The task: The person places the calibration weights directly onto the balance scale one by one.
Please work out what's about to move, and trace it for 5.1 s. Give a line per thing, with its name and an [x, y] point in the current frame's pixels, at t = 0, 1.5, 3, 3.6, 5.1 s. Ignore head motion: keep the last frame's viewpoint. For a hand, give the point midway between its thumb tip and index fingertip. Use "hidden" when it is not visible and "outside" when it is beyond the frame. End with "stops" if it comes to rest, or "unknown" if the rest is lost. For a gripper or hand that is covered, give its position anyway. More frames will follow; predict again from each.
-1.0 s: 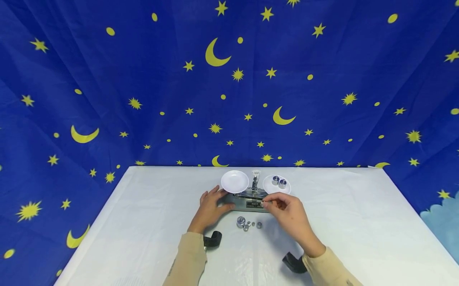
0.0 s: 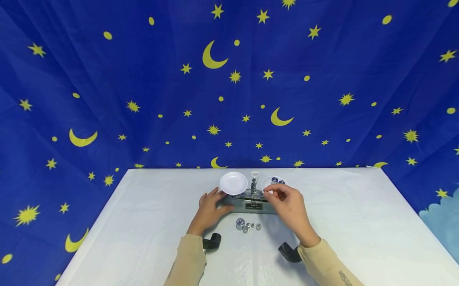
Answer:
small silver calibration weight: [265, 193] [271, 187] hidden hidden [270, 186]
right hand: [263, 194] [266, 186] [268, 185] [270, 185] [268, 193]

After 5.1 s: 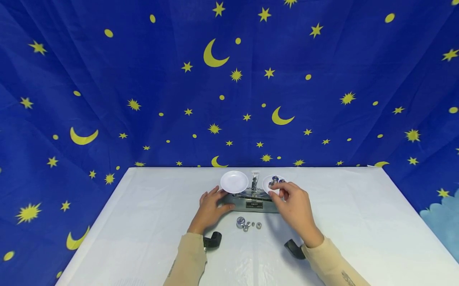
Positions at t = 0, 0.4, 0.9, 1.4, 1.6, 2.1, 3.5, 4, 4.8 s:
right hand: [269, 192] [267, 198] [263, 209] [261, 216] [261, 219] [259, 222] [256, 226] stops

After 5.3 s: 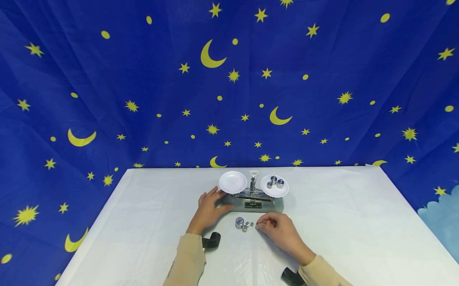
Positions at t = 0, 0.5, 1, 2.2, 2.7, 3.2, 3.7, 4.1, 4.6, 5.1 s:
small silver calibration weight: [258, 226] [259, 223] [261, 220] [264, 214] [266, 209] [267, 205] [270, 201] [273, 198] [275, 194] [277, 192]
right hand: [256, 226] [259, 223] [259, 221] [263, 214] [264, 210] [266, 206] [268, 203] [271, 199] [274, 194] [275, 193]

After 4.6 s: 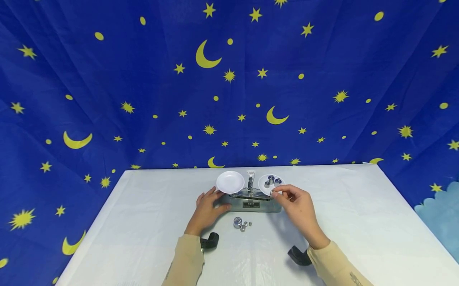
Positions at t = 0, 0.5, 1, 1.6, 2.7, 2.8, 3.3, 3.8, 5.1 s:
right hand: [271, 194] [272, 192] [273, 191] [273, 189] [274, 186] [275, 186] [272, 189] [262, 197] [240, 216]

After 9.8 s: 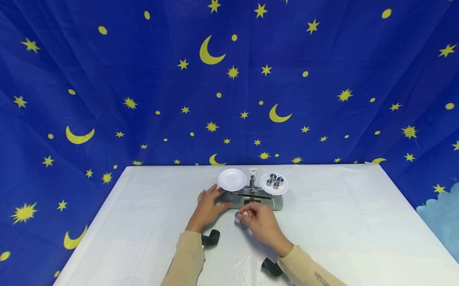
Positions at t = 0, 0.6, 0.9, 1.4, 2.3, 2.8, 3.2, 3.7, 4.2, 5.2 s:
large silver calibration weight: [239, 216] [238, 214] [238, 214] [237, 209] [236, 195] [234, 187] [233, 184] [230, 180] [229, 177] [227, 176]
right hand: [237, 216] [236, 214] [237, 213] [236, 209] [235, 195] [233, 187] [231, 182] [228, 178] [226, 175] [225, 175]

